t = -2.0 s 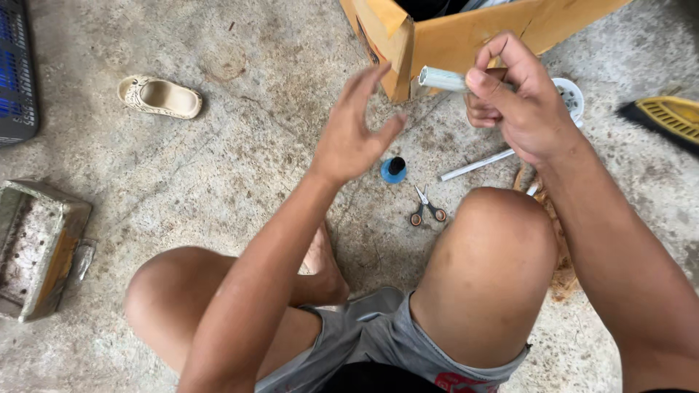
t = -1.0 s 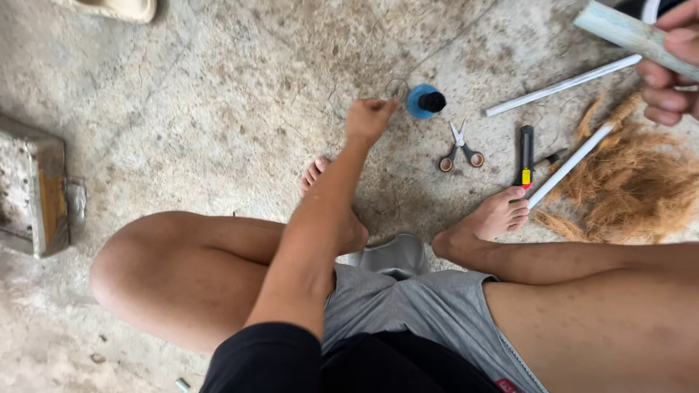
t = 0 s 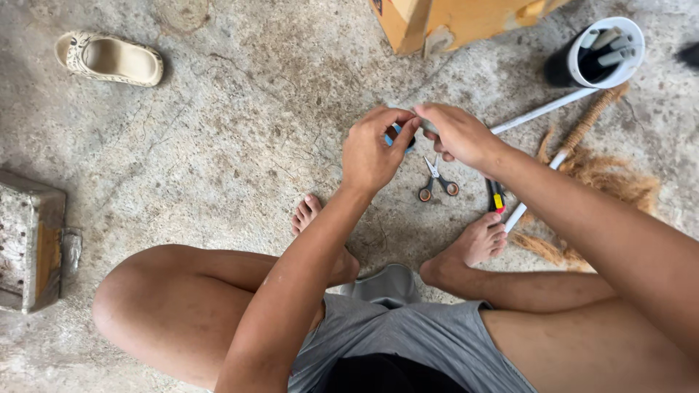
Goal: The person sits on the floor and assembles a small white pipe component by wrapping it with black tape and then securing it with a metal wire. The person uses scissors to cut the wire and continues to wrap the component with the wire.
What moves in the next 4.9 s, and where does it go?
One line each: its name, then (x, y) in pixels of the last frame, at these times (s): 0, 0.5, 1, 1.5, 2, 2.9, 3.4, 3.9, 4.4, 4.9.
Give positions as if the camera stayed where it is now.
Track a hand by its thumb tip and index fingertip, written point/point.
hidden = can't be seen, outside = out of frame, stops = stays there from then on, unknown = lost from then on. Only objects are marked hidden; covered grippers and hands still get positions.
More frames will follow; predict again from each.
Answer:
short whitish pipe piece: (424, 122) (430, 92) (458, 115) (476, 109) (512, 106) (525, 65) (592, 114) (567, 97) (534, 42) (543, 27)
thin black wire: (418, 119) (424, 134) (429, 136) (470, 137) (489, 117) (534, 70) (602, 113) (574, 94) (542, 45) (555, 37)
left hand: (416, 122)/(412, 120) (419, 147)/(415, 146) (414, 146)/(410, 146) (460, 161)/(476, 100) (492, 138)/(485, 141) (502, 112)/(507, 113) (537, 140)/(572, 138) (503, 117)/(538, 110) (513, 106)/(518, 104) (525, 105)/(531, 103)
right hand: (419, 109)/(415, 125) (436, 93)/(436, 113) (466, 125)/(465, 110) (492, 114)/(496, 113) (495, 111)/(503, 112) (552, 67)/(543, 80) (647, 116)/(615, 124) (643, 85)/(614, 93) (626, 11)/(572, 48) (573, 28)/(554, 73)

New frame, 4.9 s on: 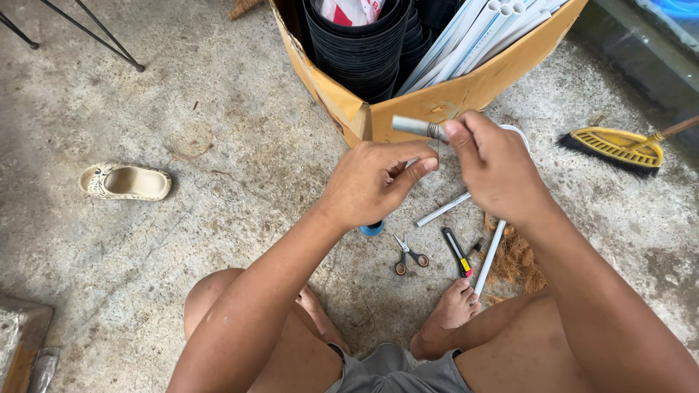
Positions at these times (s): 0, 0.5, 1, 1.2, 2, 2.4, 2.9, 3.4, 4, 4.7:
short whitish pipe piece: (430, 130) (424, 189) (434, 194) (435, 152) (421, 168) (423, 178) (431, 170) (428, 137) (426, 144) (422, 184)
thin black wire: (435, 133) (427, 185) (437, 191) (433, 153) (420, 169) (424, 178) (431, 170) (432, 139) (428, 145) (425, 183)
left hand: (431, 168)/(435, 167) (415, 154)/(417, 154) (408, 156)/(413, 163) (415, 171)/(419, 177) (415, 161)/(418, 160) (412, 162)/(416, 164) (414, 174)/(417, 178) (419, 177)/(424, 178) (422, 184)/(424, 185) (408, 173)/(408, 178)
right hand: (443, 129)/(445, 152) (448, 192)/(438, 193) (457, 181)/(437, 182) (447, 163)/(447, 162) (435, 172)/(431, 163) (441, 178)/(442, 176) (446, 178)/(448, 177) (452, 150)/(444, 147) (456, 144)/(443, 138) (441, 187)/(446, 188)

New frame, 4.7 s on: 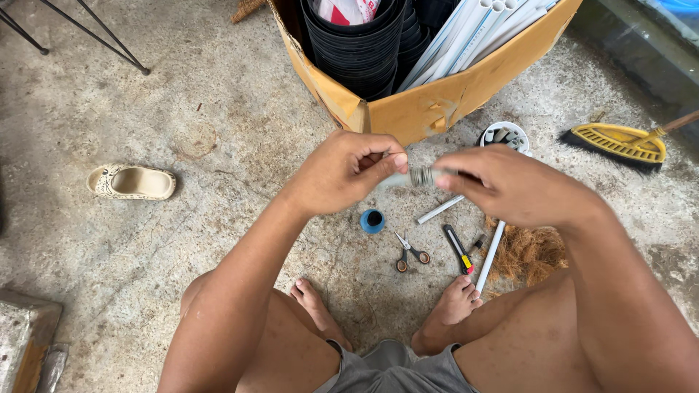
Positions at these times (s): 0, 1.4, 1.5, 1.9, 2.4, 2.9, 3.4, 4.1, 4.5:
short whitish pipe piece: (417, 178) (426, 132) (421, 141) (432, 152) (435, 123) (443, 175) (422, 175) (390, 142) (407, 185)
thin black wire: (419, 177) (431, 133) (427, 143) (427, 154) (438, 122) (442, 178) (420, 175) (393, 142) (415, 185)
left hand: (402, 167)/(403, 172) (412, 175)/(414, 173) (407, 170)/(410, 166) (418, 175)/(418, 176) (423, 166)/(435, 161) (426, 169)/(436, 178) (441, 183)/(426, 161) (408, 154)/(391, 168) (420, 175)/(410, 187)
right hand: (436, 180)/(442, 182) (462, 138)/(444, 135) (456, 146)/(441, 148) (446, 145)/(446, 148) (475, 106)/(459, 111) (469, 128)/(442, 142) (406, 150)/(406, 154) (413, 160)/(411, 150) (440, 180)/(420, 196)

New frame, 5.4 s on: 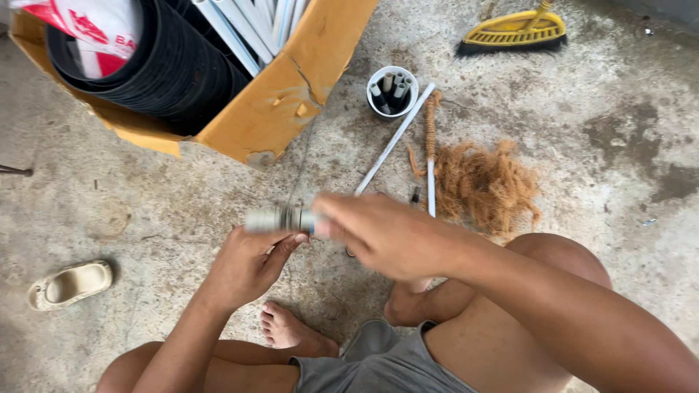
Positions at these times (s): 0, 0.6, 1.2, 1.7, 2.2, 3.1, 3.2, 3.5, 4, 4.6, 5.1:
short whitish pipe piece: (286, 221) (308, 264) (304, 261) (304, 211) (296, 189) (310, 218) (305, 236) (299, 235) (303, 243) (283, 218) (272, 171)
thin black wire: (292, 219) (307, 263) (300, 263) (286, 221) (276, 203) (297, 226) (299, 239) (306, 228) (304, 239) (287, 216) (272, 172)
left hand: (301, 240)/(302, 232) (286, 218)/(288, 212) (276, 217)/(277, 210) (275, 220)/(277, 212) (277, 222)/(279, 217) (275, 215)/(284, 212) (269, 220)/(286, 212) (277, 221)/(285, 215) (273, 221)/(287, 213) (274, 234)/(286, 215) (272, 217)/(277, 209)
right hand: (328, 239)/(335, 233) (334, 249)/(345, 245) (313, 241)/(333, 235) (315, 228)/(335, 213) (315, 200)/(323, 189) (326, 196)/(329, 186) (322, 218)/(324, 213) (310, 221)/(309, 214) (313, 223)/(319, 220) (300, 212)/(304, 212) (299, 192)/(311, 193)

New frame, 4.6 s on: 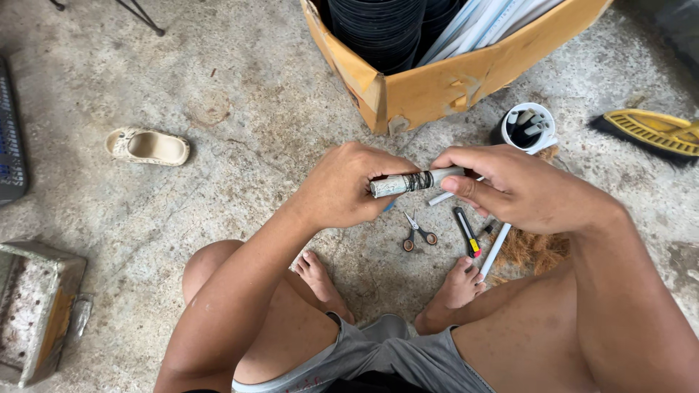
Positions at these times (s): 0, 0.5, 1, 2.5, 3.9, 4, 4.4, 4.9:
short whitish pipe piece: (417, 180) (424, 137) (415, 214) (410, 200) (429, 179) (416, 204) (434, 129) (445, 120)
thin black wire: (418, 180) (424, 137) (418, 213) (418, 200) (426, 179) (419, 204) (435, 131) (448, 123)
left hand: (396, 191)/(419, 179) (400, 175)/(407, 171) (409, 175)/(411, 169) (406, 182)/(409, 179) (408, 176)/(415, 177) (402, 178)/(404, 177) (411, 178)/(418, 180) (418, 185)/(422, 181)
right hand: (444, 181)/(435, 185) (442, 166)/(442, 173) (438, 201)/(438, 202) (441, 199)/(446, 206) (447, 185)/(452, 183) (444, 197)/(442, 198) (447, 166)/(444, 165) (457, 166)/(448, 170)

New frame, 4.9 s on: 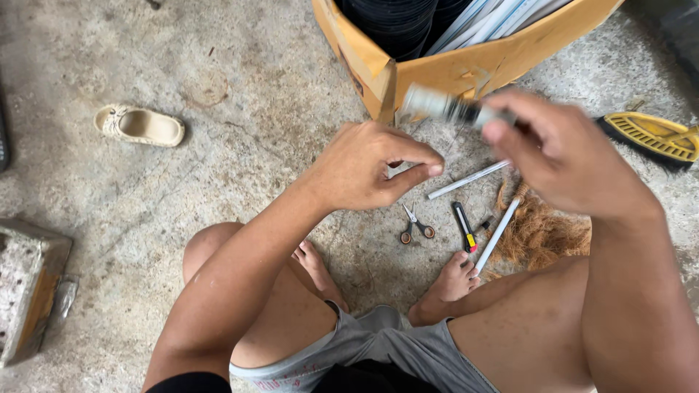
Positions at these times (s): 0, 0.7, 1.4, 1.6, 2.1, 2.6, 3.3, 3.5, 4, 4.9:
short whitish pipe piece: (457, 109) (438, 189) (427, 158) (432, 203) (438, 147) (446, 167) (432, 178) (436, 211) (445, 135) (434, 202)
thin black wire: (462, 111) (438, 189) (435, 158) (435, 204) (444, 149) (444, 167) (440, 178) (438, 213) (449, 135) (436, 202)
left hand: (428, 175)/(431, 171) (429, 154)/(430, 150) (425, 164)/(424, 165) (425, 159)/(425, 167) (430, 167)/(427, 169) (419, 167)/(419, 176) (424, 173)/(420, 177) (425, 171)/(428, 174) (420, 170)/(420, 175) (427, 171)/(428, 171)
right hand: (467, 156)/(456, 161) (461, 175)/(455, 177) (453, 170)/(441, 175) (460, 185)/(454, 193) (464, 157)/(462, 163) (458, 166)/(462, 172) (459, 184)/(462, 196) (462, 195)/(460, 203) (463, 163)/(461, 166) (465, 181)/(458, 187)

